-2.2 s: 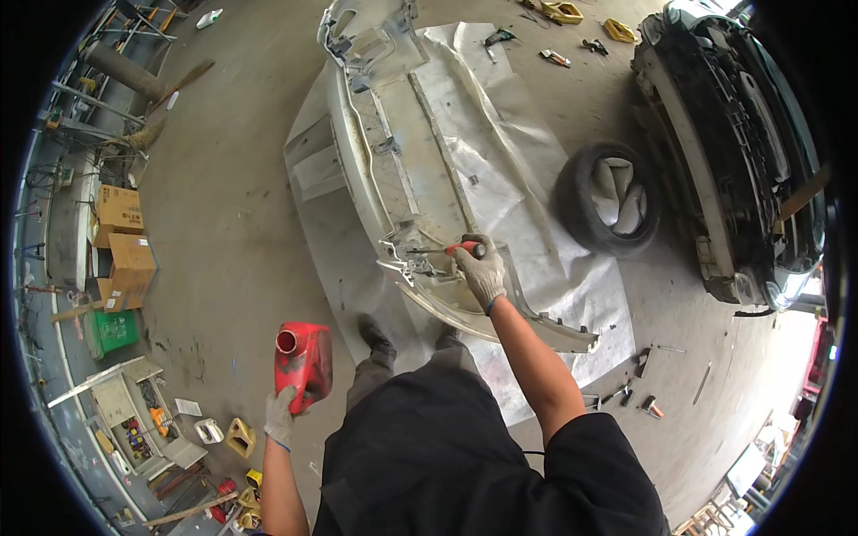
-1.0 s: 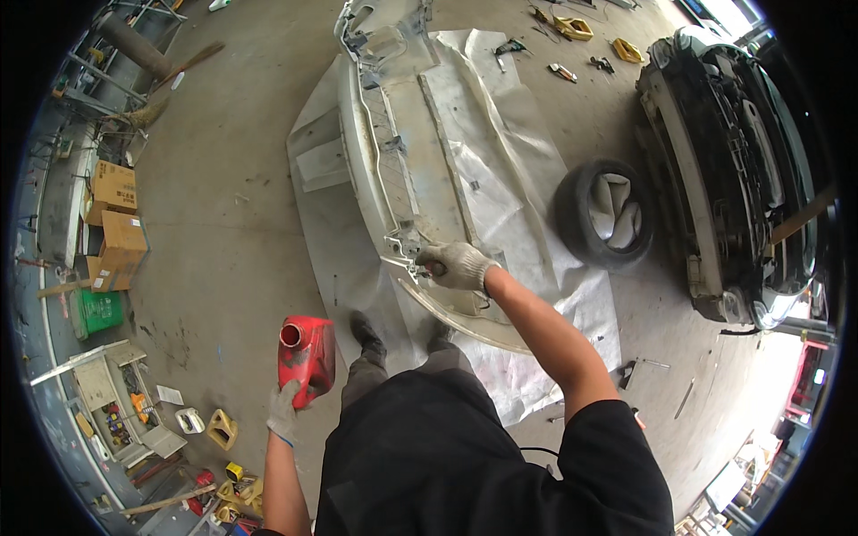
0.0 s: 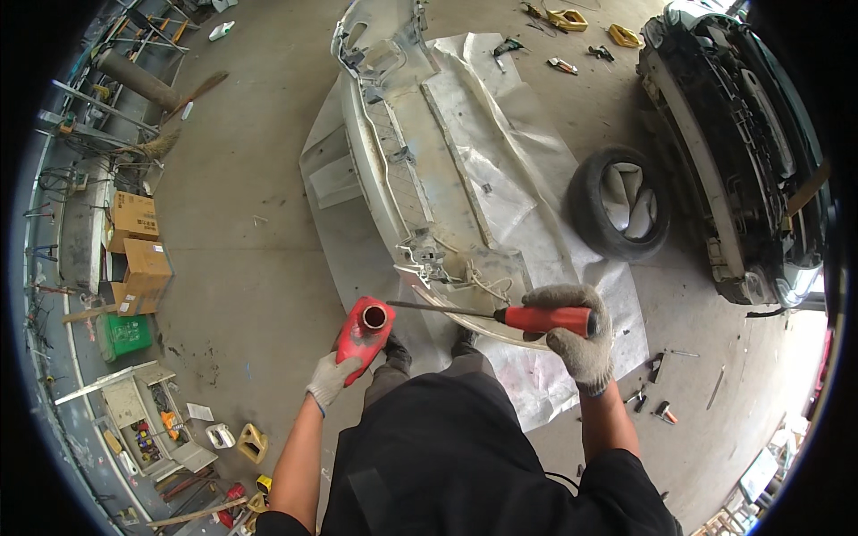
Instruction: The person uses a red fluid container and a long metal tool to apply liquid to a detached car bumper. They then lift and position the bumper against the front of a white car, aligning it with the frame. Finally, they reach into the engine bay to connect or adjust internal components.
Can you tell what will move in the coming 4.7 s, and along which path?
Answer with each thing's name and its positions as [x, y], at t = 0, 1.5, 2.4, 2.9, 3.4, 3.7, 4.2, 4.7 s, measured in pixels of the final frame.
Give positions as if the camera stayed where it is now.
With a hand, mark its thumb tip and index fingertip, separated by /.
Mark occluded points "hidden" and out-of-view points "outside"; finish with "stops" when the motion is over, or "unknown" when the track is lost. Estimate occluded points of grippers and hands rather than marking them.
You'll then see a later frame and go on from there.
red plastic fluid container: [363, 339] [381, 330] [382, 325] [373, 326] [365, 334] [364, 338] stops
long red-handled screwdriver: [507, 316] [468, 331] [483, 326] [502, 292] [475, 278] [473, 276] [473, 248] [471, 231]
left hand: [357, 360]/[357, 360] [381, 358]/[379, 356] [380, 347]/[380, 346] [367, 344]/[367, 348] [359, 354]/[360, 356] [358, 358]/[358, 359] [356, 360]/[357, 360] [349, 357]/[347, 354]
right hand: [549, 335]/[547, 298] [498, 348]/[496, 314] [521, 339]/[525, 306] [535, 296]/[540, 276] [491, 281]/[496, 265] [486, 278]/[492, 261] [492, 243]/[489, 223] [481, 208]/[480, 210]

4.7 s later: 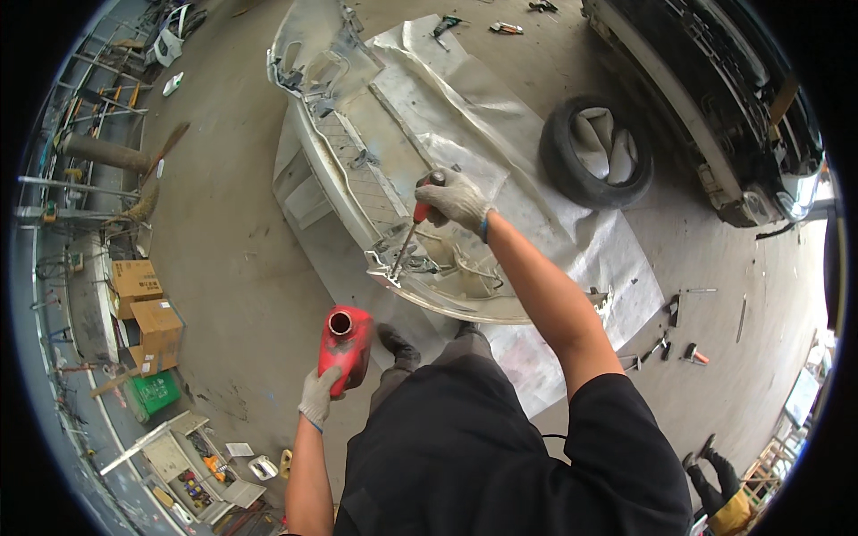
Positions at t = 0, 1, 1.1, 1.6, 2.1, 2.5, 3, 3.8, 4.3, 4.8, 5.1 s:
red plastic fluid container: [345, 348] [359, 339] [359, 339] [347, 351] [311, 384] [283, 413] [241, 432] [242, 422] [244, 411] stops
long red-handled screwdriver: [417, 220] [446, 227] [447, 229] [444, 224] [283, 370] [235, 417] [236, 417] [241, 428] [248, 421] hidden hidden
left hand: [337, 368]/[338, 365] [335, 361]/[335, 356] [336, 361]/[336, 356] [334, 372]/[338, 367] [322, 395]/[329, 392] [298, 417]/[306, 411] [250, 440]/[262, 434] [247, 429]/[257, 424] [254, 418]/[261, 414] [270, 416]/[271, 415] [234, 411]/[235, 411]
right hand: [420, 195]/[423, 197] [456, 207]/[450, 207] [457, 209]/[450, 208] [474, 206]/[466, 200] [304, 371]/[287, 344] [240, 418]/[229, 403] [184, 378]/[182, 362] [199, 352]/[208, 344] [211, 363]/[218, 356] [216, 373]/[223, 367] [218, 378]/[229, 378]

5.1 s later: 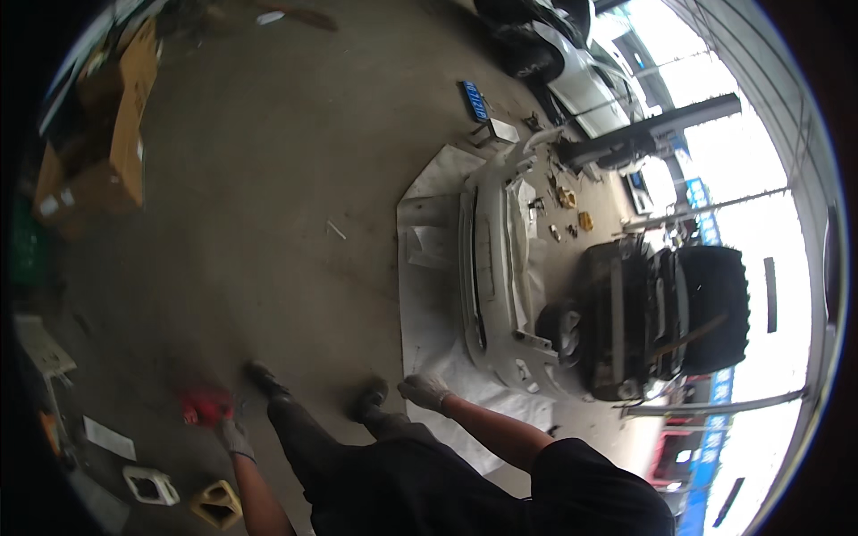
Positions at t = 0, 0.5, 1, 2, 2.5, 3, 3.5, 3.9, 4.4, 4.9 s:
white car bumper: [496, 271] [496, 271] [496, 271] [493, 259] [471, 263] [466, 265] [468, 266] [471, 265] [487, 260] [491, 251]
left hand: [227, 417]/[226, 418] [324, 379]/[317, 372] [346, 315]/[335, 314] [525, 188]/[519, 184] [496, 188]/[496, 191] [495, 185]/[493, 187] [498, 187]/[495, 189] [495, 189]/[492, 189] [511, 187]/[507, 187] [513, 175]/[509, 176]
right hand: [400, 386]/[407, 389] [484, 422]/[480, 426] [499, 364]/[491, 369] [522, 291]/[515, 297] [495, 282]/[491, 286] [498, 279]/[493, 280] [499, 282]/[494, 284] [499, 297]/[493, 300] [527, 299]/[522, 302] [534, 290]/[528, 293]

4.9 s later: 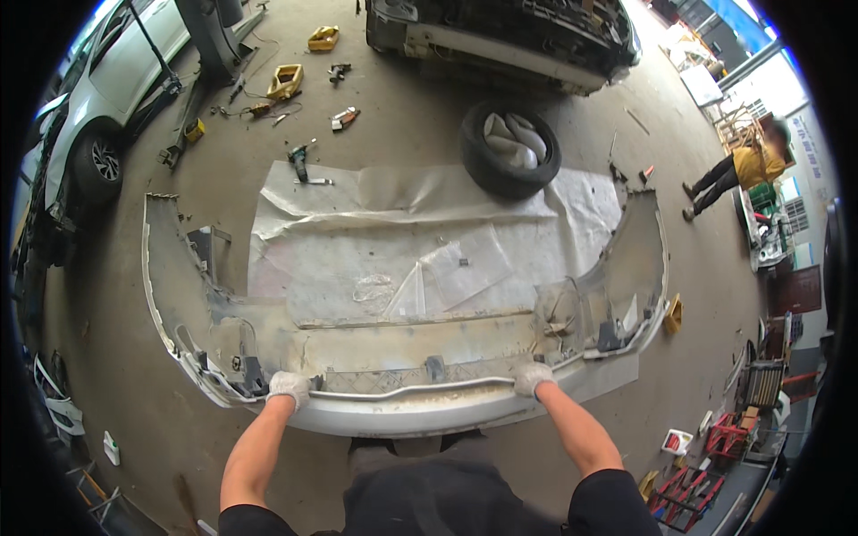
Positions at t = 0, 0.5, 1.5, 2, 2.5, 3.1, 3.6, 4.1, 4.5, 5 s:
white car bumper: [422, 373] [454, 352] [454, 334] [452, 332] [459, 326] [450, 318] [451, 310] [459, 303] [460, 306] [458, 310]
left hand: [302, 393]/[303, 391] [303, 365]/[305, 362] [320, 346]/[320, 340] [318, 336]/[320, 331] [319, 346]/[318, 341] [321, 329]/[322, 325] [322, 320]/[323, 317] [333, 326]/[331, 317] [362, 348]/[362, 330] [359, 369]/[358, 343]
right hand: [521, 382]/[518, 379] [538, 388]/[538, 385] [542, 380]/[542, 375] [536, 376]/[537, 370] [545, 370]/[547, 366] [545, 371]/[547, 365] [533, 361]/[535, 357] [525, 364]/[527, 360] [524, 364]/[524, 360] [511, 361]/[517, 348]

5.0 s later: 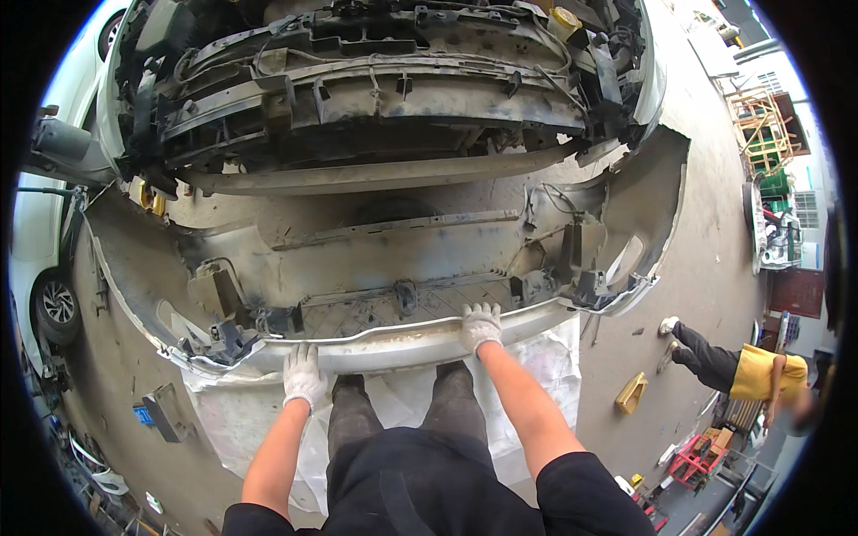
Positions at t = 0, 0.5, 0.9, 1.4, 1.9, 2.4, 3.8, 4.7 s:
left hand: [321, 374]/[313, 347] [294, 414]/[294, 406] [258, 399]/[257, 393] [224, 357]/[223, 347] [180, 341]/[163, 320] [160, 351]/[138, 351] [208, 412]/[203, 413] [224, 443]/[224, 451]
right hand: [467, 325]/[469, 312] [486, 385]/[493, 378] [475, 414]/[480, 411] [535, 392]/[540, 386] [626, 262]/[633, 269] [632, 247]/[630, 259] [626, 336]/[621, 341] [594, 330]/[601, 330]

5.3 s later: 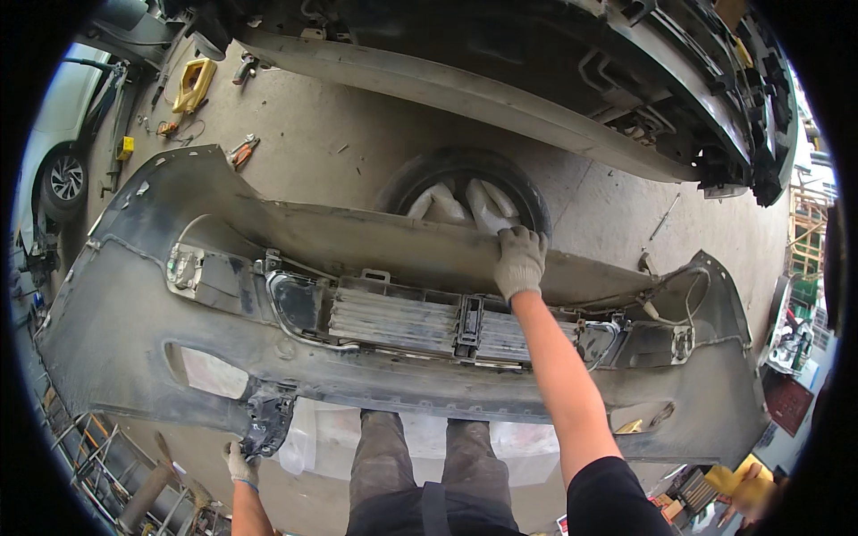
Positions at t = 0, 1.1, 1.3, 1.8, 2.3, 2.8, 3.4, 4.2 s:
white car bumper: [449, 322] [448, 341] [444, 337] [430, 341] [414, 339] [442, 343] [439, 348] [476, 354]
left hand: [232, 440]/[232, 441] [229, 448]/[236, 447] [228, 448]/[237, 449] [233, 453]/[236, 454] [235, 454]/[235, 455] [230, 452]/[243, 452] [226, 449]/[238, 451] [246, 429]/[258, 433]
right hand: [502, 253]/[507, 237] [510, 302]/[516, 280] [513, 300]/[516, 276] [513, 310]/[513, 285] [518, 310]/[516, 283] [512, 310]/[512, 284] [508, 318]/[512, 292] [505, 315]/[512, 281]

